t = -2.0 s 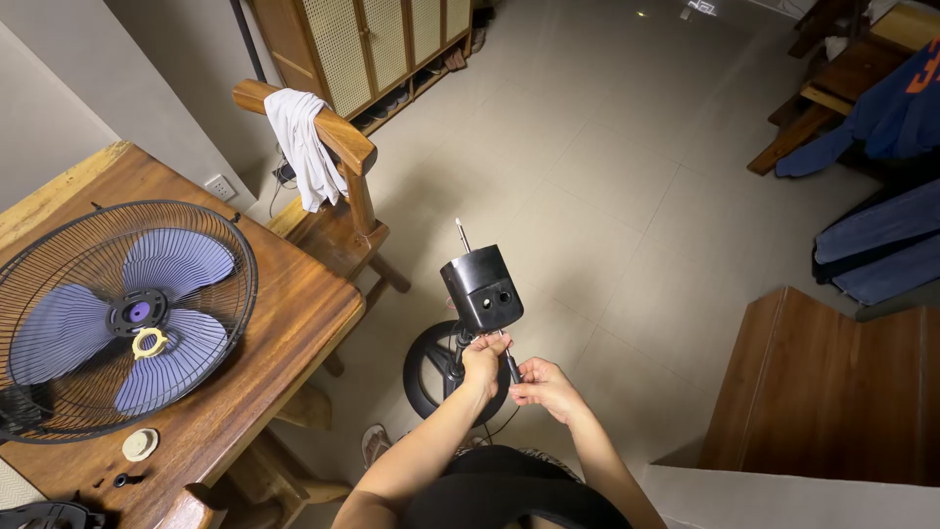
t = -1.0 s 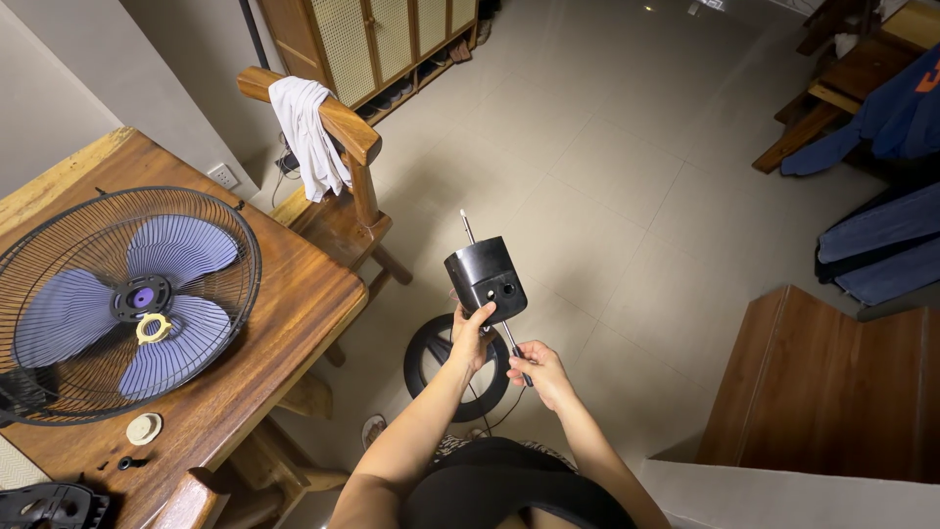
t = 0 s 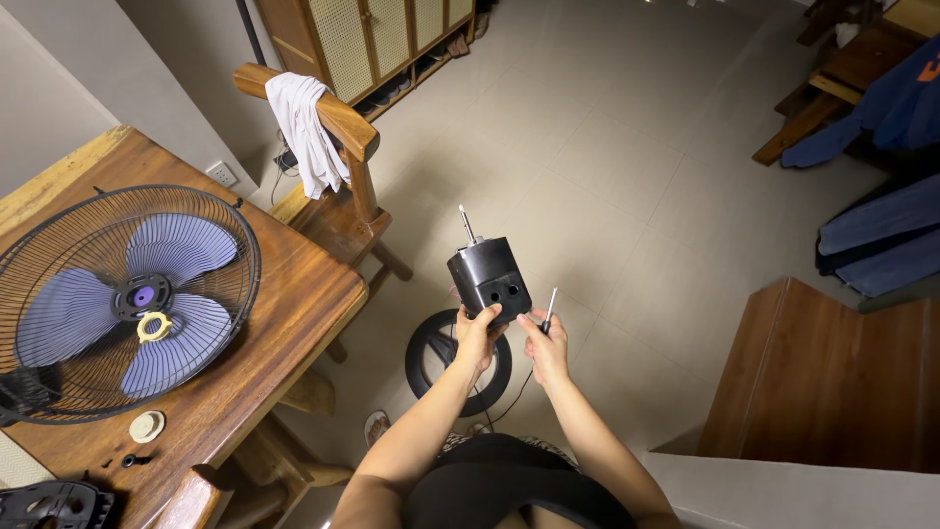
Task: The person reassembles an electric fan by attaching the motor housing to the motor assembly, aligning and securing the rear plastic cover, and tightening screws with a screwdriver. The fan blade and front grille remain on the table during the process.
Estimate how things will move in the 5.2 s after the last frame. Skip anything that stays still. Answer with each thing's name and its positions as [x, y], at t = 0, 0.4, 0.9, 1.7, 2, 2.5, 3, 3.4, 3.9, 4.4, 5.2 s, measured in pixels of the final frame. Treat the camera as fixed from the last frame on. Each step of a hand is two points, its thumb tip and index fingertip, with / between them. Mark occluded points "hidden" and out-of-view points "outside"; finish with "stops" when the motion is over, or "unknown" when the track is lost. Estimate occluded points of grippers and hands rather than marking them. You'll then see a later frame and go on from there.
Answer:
black plastic motor cover: [489, 282] [490, 287] [497, 303] [512, 350] [516, 353] [542, 355] [555, 343] [611, 297] [624, 286] [572, 271] [293, 321]
black-handled screwdriver: [546, 320] [544, 321] [557, 328] [551, 383] hidden hidden hidden [608, 363] [608, 361] [564, 355] hidden
small dark screw: hidden hidden hidden hidden hidden hidden hidden hidden [526, 324] [479, 335] hidden
left hand: [496, 306]/[480, 297] [494, 312]/[481, 300] [500, 330]/[486, 314] [499, 380]/[484, 343] [455, 348]/[501, 345] [508, 344]/[530, 345] [531, 283]/[548, 292] [540, 303]/[554, 314] [513, 291]/[551, 305] [480, 319]/[498, 304] [262, 336]/[289, 352]
right hand: [523, 319]/[532, 313] [522, 318]/[530, 311] [544, 322]/[535, 320] [534, 359]/[525, 345] [539, 367]/[534, 345] [533, 412]/[578, 346] [544, 367]/[623, 322] [611, 331]/[624, 308] [656, 314]/[621, 303] [602, 310]/[574, 292] [289, 362]/[315, 291]

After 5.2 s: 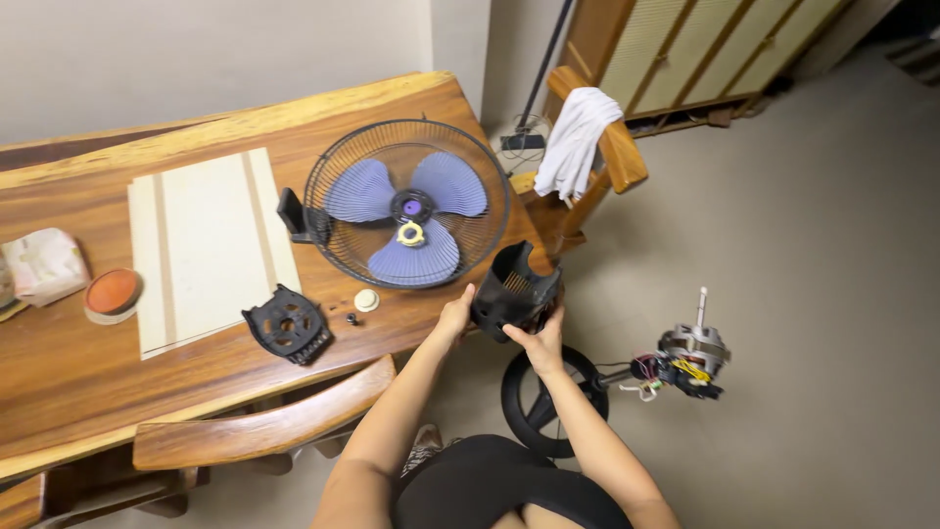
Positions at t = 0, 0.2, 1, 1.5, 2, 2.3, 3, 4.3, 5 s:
black plastic motor cover: [515, 294] [499, 289] [480, 277] stops
black-handled screwdriver: hidden hidden hidden [485, 358] [442, 303] [439, 302] [440, 316] stops
left hand: [470, 285]/[476, 309] [458, 288]/[471, 301] [431, 286]/[440, 284] [428, 306]/[429, 302] [428, 312]/[429, 307] [432, 317]/[425, 309] [427, 312]/[420, 292] [594, 392]/[614, 354] [691, 318]/[708, 316]
right hand: [506, 327]/[552, 283] [487, 326]/[532, 282] [466, 314]/[516, 271] [478, 362]/[487, 343] [441, 322]/[441, 297] [433, 319]/[439, 296] [450, 338]/[462, 312] [627, 409]/[696, 419] [658, 390]/[743, 397]

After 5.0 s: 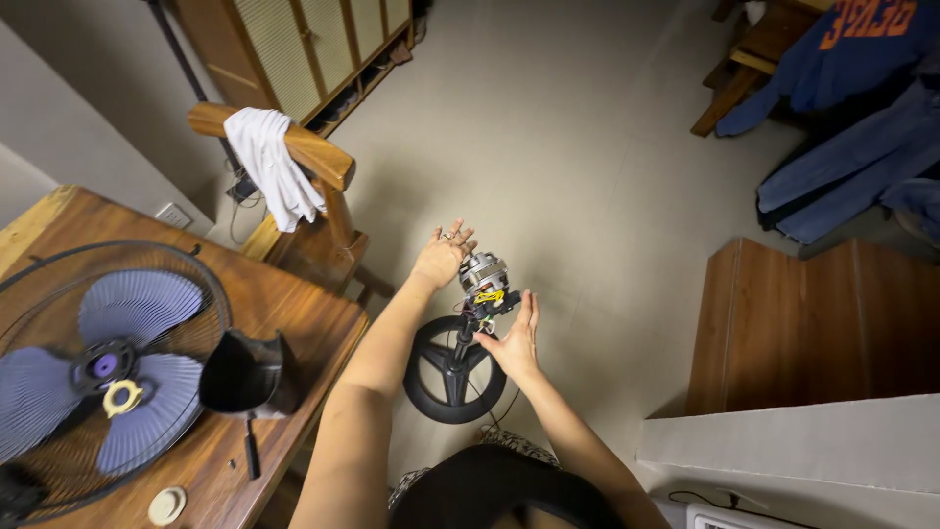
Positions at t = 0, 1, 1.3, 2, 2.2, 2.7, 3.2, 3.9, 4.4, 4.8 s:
left hand: [461, 256]/[473, 243] [460, 255]/[463, 251] [462, 257]/[467, 252] [456, 251]/[438, 218] [463, 279]/[470, 252] [457, 245]/[481, 238] [465, 233]/[483, 244] [456, 245]/[475, 251] [477, 299]/[485, 279] [479, 298]/[488, 276]
right hand: [477, 337]/[531, 291] [512, 330]/[556, 284] [506, 321]/[544, 277] [478, 333]/[512, 317] [466, 336]/[484, 311] [492, 329]/[535, 300] [491, 300]/[526, 269] [496, 324]/[543, 280] [463, 344]/[491, 304] [458, 325]/[486, 303]

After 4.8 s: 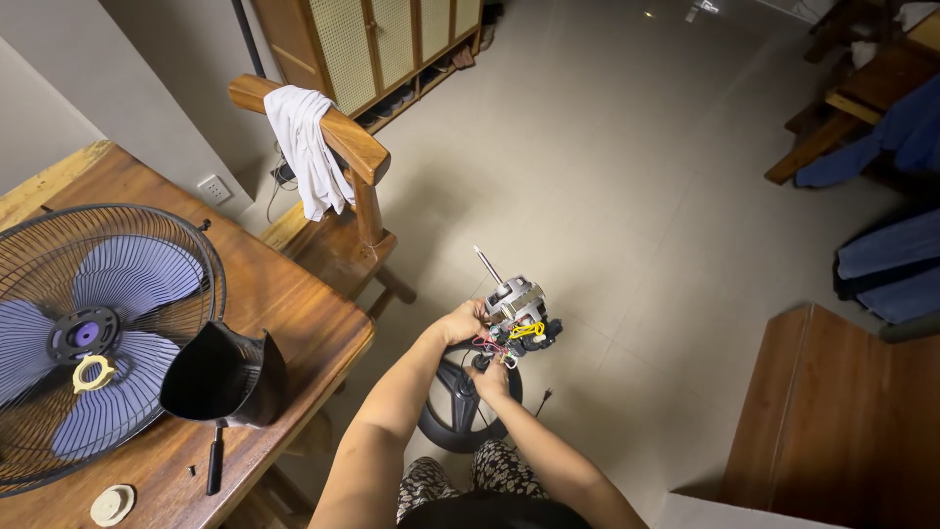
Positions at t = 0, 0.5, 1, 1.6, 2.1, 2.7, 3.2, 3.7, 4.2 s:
fan stand with motor: [493, 339] [503, 338] [512, 316] [508, 343] [489, 351] [474, 354] stops
left hand: [490, 338]/[504, 314] [505, 343]/[512, 314] [520, 330]/[504, 322] [521, 365]/[504, 354] [496, 363]/[483, 361] [373, 474]/[358, 486] [329, 511]/[323, 519] [340, 477]/[337, 459] [257, 465]/[236, 432]
right hand: [462, 364]/[498, 344] [481, 343]/[492, 334] [506, 334]/[503, 325] [503, 339]/[493, 333] [485, 364]/[479, 355] [494, 505]/[508, 494] [472, 524]/[494, 508] [393, 462]/[414, 435] [285, 451]/[300, 404]

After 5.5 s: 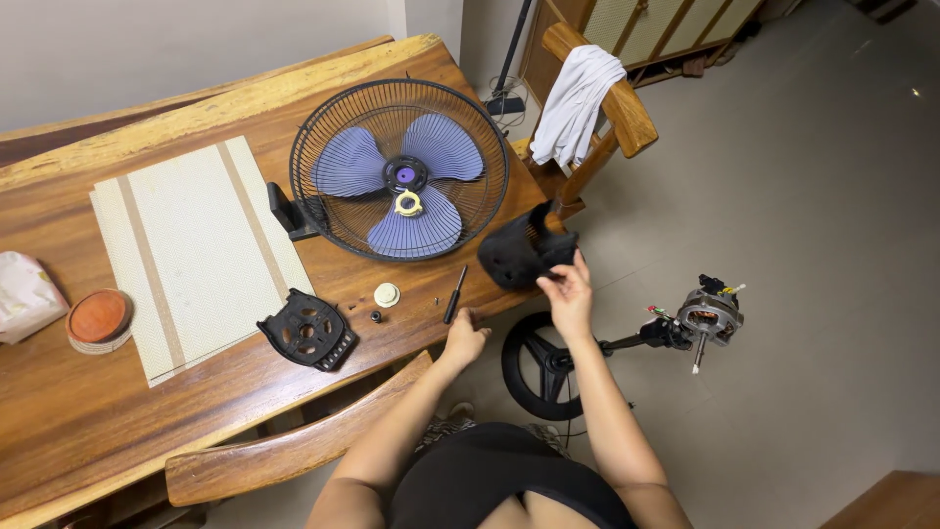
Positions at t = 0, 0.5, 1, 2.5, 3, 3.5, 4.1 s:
black plastic motor cover: [527, 248] [538, 251] [537, 270] [631, 320] [661, 309] [739, 280] [781, 261]
left hand: [484, 327]/[471, 311] [454, 257]/[485, 266] [487, 258]/[516, 249] [620, 330]/[625, 279] [652, 313]/[654, 271] [734, 284]/[723, 245] [780, 273]/[760, 233]
right hand: [541, 277]/[550, 269] [549, 307]/[553, 304] [570, 329]/[597, 302] [632, 352]/[671, 328] [696, 347]/[696, 323] [796, 327]/[780, 301] [849, 304]/[850, 267]

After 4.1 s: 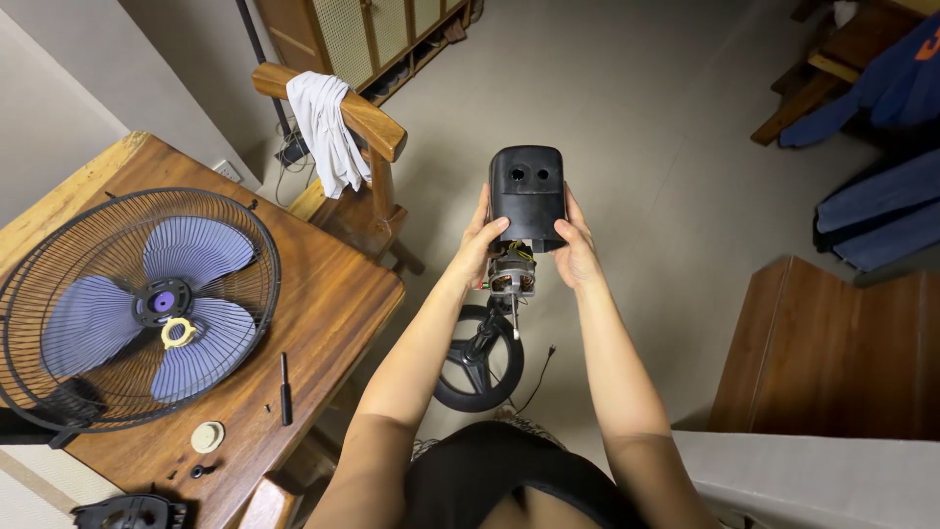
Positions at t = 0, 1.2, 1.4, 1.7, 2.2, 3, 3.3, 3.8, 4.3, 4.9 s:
black plastic motor cover: [526, 197] [511, 216] [511, 226] [511, 237] [514, 250] [513, 259] [516, 258] [516, 255] [525, 255] [525, 261]
fan stand with motor: [502, 298] [502, 298] [502, 298] [502, 298] [502, 298] [502, 298] [502, 298] [508, 313] [513, 310] [513, 318]
left hand: [506, 220]/[488, 186] [495, 228]/[484, 212] [496, 236]/[487, 220] [497, 246]/[487, 229] [494, 257]/[499, 258] [495, 272]/[498, 271] [508, 273]/[490, 270] [523, 307]/[475, 276] [523, 308]/[489, 288] [529, 316]/[502, 321]
right hand: [559, 223]/[561, 182] [533, 233]/[534, 214] [533, 244]/[536, 227] [533, 252]/[535, 234] [534, 264]/[534, 250] [534, 276]/[524, 266] [539, 273]/[526, 269] [536, 273]/[536, 253] [533, 232]/[526, 213] [542, 229]/[529, 224]

